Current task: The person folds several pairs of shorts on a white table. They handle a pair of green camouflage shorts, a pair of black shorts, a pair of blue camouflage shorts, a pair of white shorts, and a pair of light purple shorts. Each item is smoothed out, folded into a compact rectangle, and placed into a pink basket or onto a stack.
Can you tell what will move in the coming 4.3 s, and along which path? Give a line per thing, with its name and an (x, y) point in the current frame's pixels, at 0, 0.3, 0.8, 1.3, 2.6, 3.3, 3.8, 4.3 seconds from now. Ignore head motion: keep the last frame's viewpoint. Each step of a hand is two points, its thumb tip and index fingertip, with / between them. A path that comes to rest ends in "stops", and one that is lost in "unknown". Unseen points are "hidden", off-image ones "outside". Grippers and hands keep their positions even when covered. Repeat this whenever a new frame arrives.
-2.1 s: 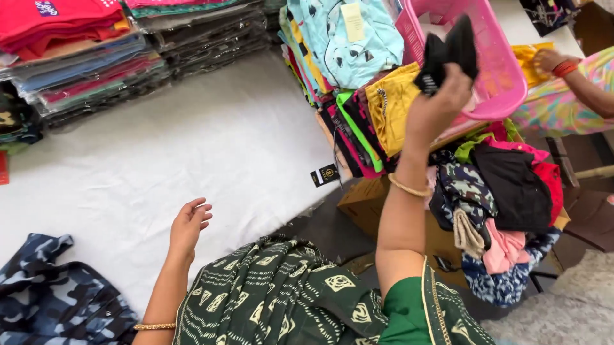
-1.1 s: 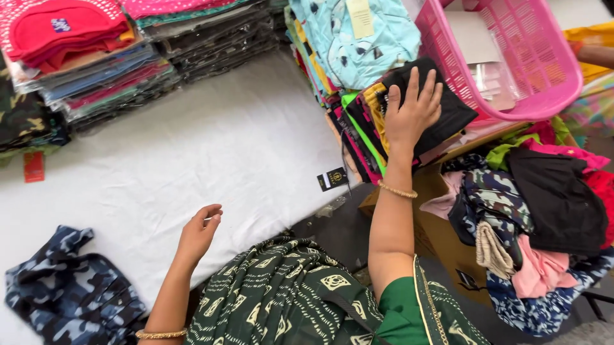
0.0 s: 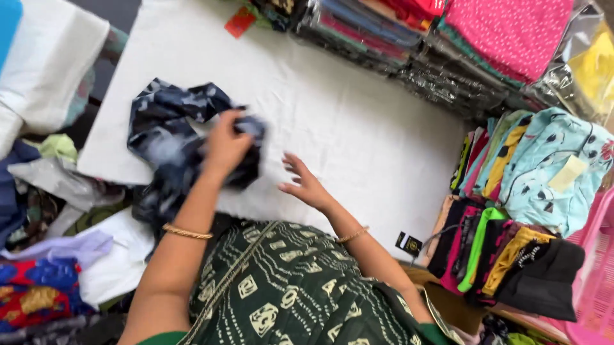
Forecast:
blue camouflage pants: (187, 139) (301, 146) (299, 141) (372, 137) (398, 148) (361, 162) (362, 149) (297, 151)
left hand: (248, 134)/(241, 115) (311, 142)/(318, 104) (269, 194)/(268, 145) (301, 83)/(317, 62) (342, 122)/(376, 126) (350, 111)/(365, 88) (304, 129)/(309, 132) (223, 135)/(226, 126)
right hand: (280, 185)/(285, 156) (363, 144)/(362, 139) (342, 182)/(354, 160) (492, 173)/(496, 164) (502, 185)/(502, 174) (439, 186)/(435, 183) (442, 195)/(444, 190) (278, 224)/(266, 218)

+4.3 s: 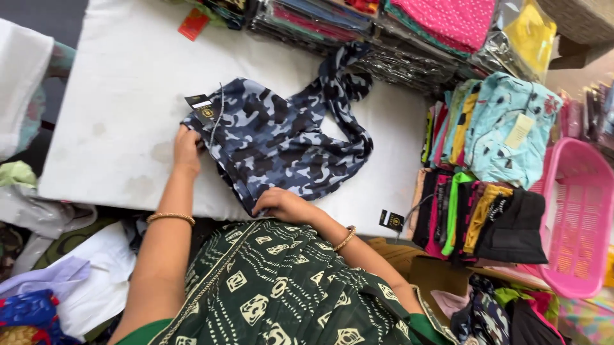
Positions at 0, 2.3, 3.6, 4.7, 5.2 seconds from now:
blue camouflage pants: (278, 139) (188, 97) (263, 114) (271, 127) (261, 130)
right hand: (268, 212)/(255, 208) (417, 139)/(421, 137) (312, 172)/(311, 159) (296, 100)/(297, 95) (372, 178)/(396, 162)

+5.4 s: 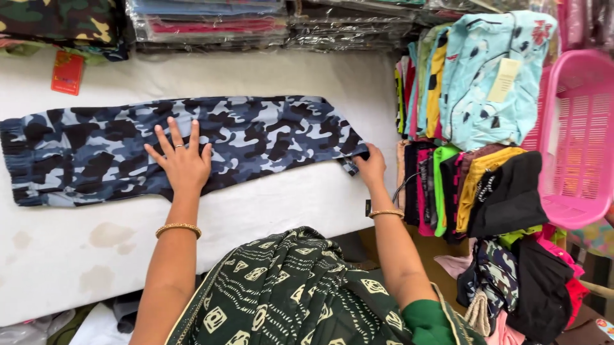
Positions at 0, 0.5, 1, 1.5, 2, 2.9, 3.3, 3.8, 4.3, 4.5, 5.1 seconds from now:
blue camouflage pants: (192, 147) (198, 146) (197, 146) (197, 147) (204, 143) (136, 145) (125, 148) (217, 140) (214, 149) (213, 147) (243, 147)
left hand: (210, 144)/(196, 123) (209, 142)/(197, 121) (209, 143)/(196, 121) (208, 144)/(194, 122) (208, 142)/(195, 120) (94, 149)/(124, 126) (130, 157)/(90, 132) (228, 155)/(226, 135) (261, 168)/(255, 137) (247, 161)/(243, 135) (120, 149)/(74, 145)
right hand: (357, 157)/(373, 139) (375, 142)/(367, 133) (340, 135)/(337, 132) (326, 148)/(321, 134) (368, 125)/(378, 111) (239, 125)/(233, 113) (246, 131)/(250, 125) (333, 146)/(338, 136) (274, 150)/(270, 143) (304, 141)/(293, 140) (399, 124)/(399, 123)

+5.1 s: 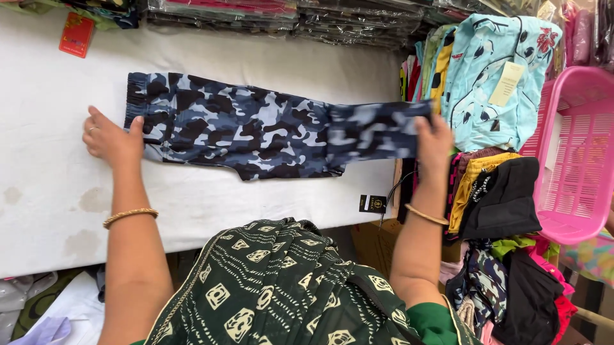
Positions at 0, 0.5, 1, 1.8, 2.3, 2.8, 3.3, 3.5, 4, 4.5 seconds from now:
blue camouflage pants: (264, 127) (276, 127) (257, 125) (219, 124) (247, 118) (217, 121) (233, 123) (240, 130) outside outside
left hand: (143, 118)/(101, 107) (90, 117)/(82, 118) (108, 128)/(90, 119) (237, 140)/(242, 117) (268, 147)/(261, 123) (164, 112)/(189, 104) (179, 128)/(155, 101) (195, 136)/(177, 127) outside outside
right hand: (414, 120)/(414, 119) (487, 114)/(484, 123) (421, 108)/(428, 105) (338, 127)/(339, 121) (359, 127)/(360, 120) (238, 120)/(236, 102) (286, 139)/(288, 131) (268, 144)/(273, 132) outside (175, 18)/outside

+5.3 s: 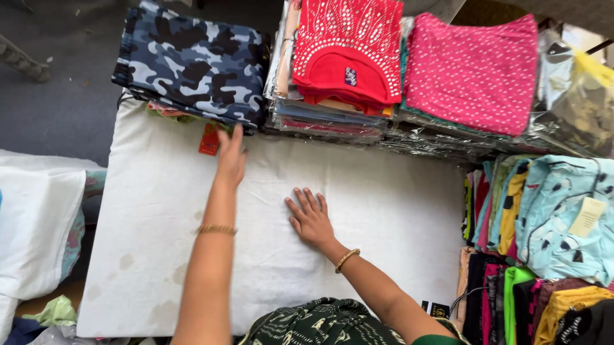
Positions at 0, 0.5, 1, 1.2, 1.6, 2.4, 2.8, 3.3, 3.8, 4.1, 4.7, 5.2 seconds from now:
white drawstring shorts: outside outside outside outside (347, 217) (334, 202) (342, 256) (350, 289) (337, 237) (335, 243) (339, 236) (333, 245)
left hand: (236, 131)/(221, 132) outside outside outside (289, 342)/(296, 315) (321, 291)/(320, 270) (314, 244)/(302, 217) (328, 287)/(335, 264) outside outside outside (334, 266)/(329, 245)
right hand: (290, 217)/(287, 198) (287, 255)/(279, 230) (280, 326)/(269, 304) outside/(249, 309) (381, 243)/(380, 227) (365, 207)/(362, 195) (373, 251)/(364, 230) (356, 235)/(353, 217) (380, 247)/(376, 245) (377, 247)/(374, 238) (375, 248)/(373, 243) (390, 239)/(393, 232)

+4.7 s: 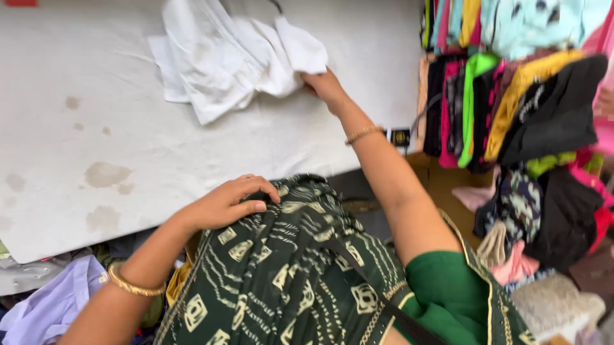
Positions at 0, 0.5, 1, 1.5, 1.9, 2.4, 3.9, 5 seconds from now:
white drawstring shorts: (240, 58) (233, 62) (255, 52) (244, 36) (222, 70) (238, 83) (220, 104) (223, 101)
left hand: (268, 207)/(273, 205) (246, 98)/(230, 73) (131, 64)/(50, 8) (87, 82)/(49, 60) (115, 124)/(71, 102) (140, 127)/(118, 90) (175, 117)/(169, 100) (207, 121)/(195, 105)
right hand: (303, 72)/(302, 68) (310, 47)/(318, 43) (413, 30)/(426, 5) (442, 25)/(459, 2) (367, 62)/(374, 52) (375, 62)/(388, 46) (201, 124)/(205, 99) (259, 101)/(262, 94)

